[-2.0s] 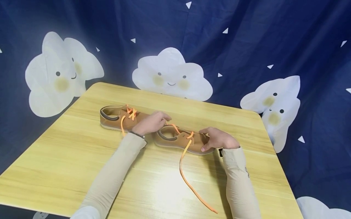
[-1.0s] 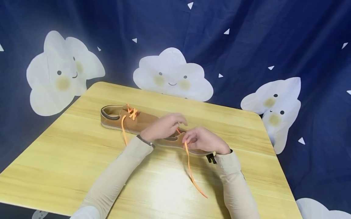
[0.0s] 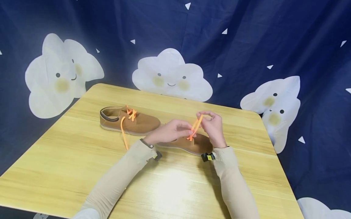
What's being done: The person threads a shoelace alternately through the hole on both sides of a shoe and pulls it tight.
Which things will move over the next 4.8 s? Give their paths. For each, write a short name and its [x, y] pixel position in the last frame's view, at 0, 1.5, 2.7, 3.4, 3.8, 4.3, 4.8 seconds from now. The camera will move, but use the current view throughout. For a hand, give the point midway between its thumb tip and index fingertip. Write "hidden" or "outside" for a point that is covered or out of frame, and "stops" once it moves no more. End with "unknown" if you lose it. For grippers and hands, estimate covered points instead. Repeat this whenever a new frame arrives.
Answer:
orange shoelace: [194, 129] [197, 136] [193, 139] [193, 139] [194, 140] [193, 139] [190, 138]
left hand: [193, 134] [189, 127] [185, 139] [190, 142] [192, 138] [188, 133] [185, 143]
right hand: [197, 113] [196, 120] [191, 127] [190, 129] [195, 139] [196, 147] [197, 144]

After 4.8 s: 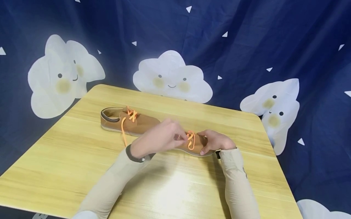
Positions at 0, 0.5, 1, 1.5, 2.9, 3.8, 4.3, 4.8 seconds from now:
left hand: [186, 143] [179, 154] [171, 155] [173, 162] [181, 140] [181, 139] [178, 142] [178, 142]
right hand: [197, 145] [197, 145] [198, 144] [189, 135] [190, 128] [186, 134] stops

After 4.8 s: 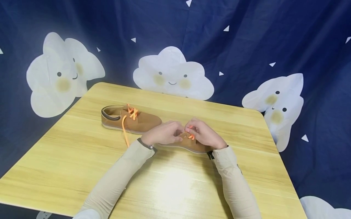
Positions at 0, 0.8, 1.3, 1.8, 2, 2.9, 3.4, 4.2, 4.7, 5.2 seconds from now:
orange shoelace: [191, 136] [192, 136] [192, 135] [186, 138] [186, 138] [184, 137] stops
left hand: [179, 140] [181, 139] [177, 143] [166, 158] [161, 162] [183, 140] [182, 138] [177, 141] [176, 138] [179, 126]
right hand: [184, 133] [186, 132] [192, 146] [194, 140] [194, 140] [187, 131] [188, 129] [189, 130] [189, 129] [193, 123]

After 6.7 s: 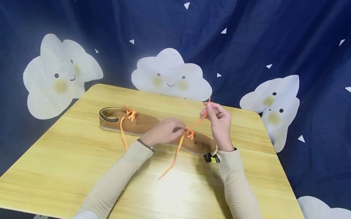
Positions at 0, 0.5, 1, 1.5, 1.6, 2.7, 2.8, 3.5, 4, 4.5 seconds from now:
left hand: [184, 131] [185, 130] [185, 130] [185, 125] [186, 125] [183, 123] [183, 120] [169, 99] [187, 122] [179, 122]
right hand: [203, 106] [190, 130] [189, 132] [189, 134] [189, 134] [191, 146] stops

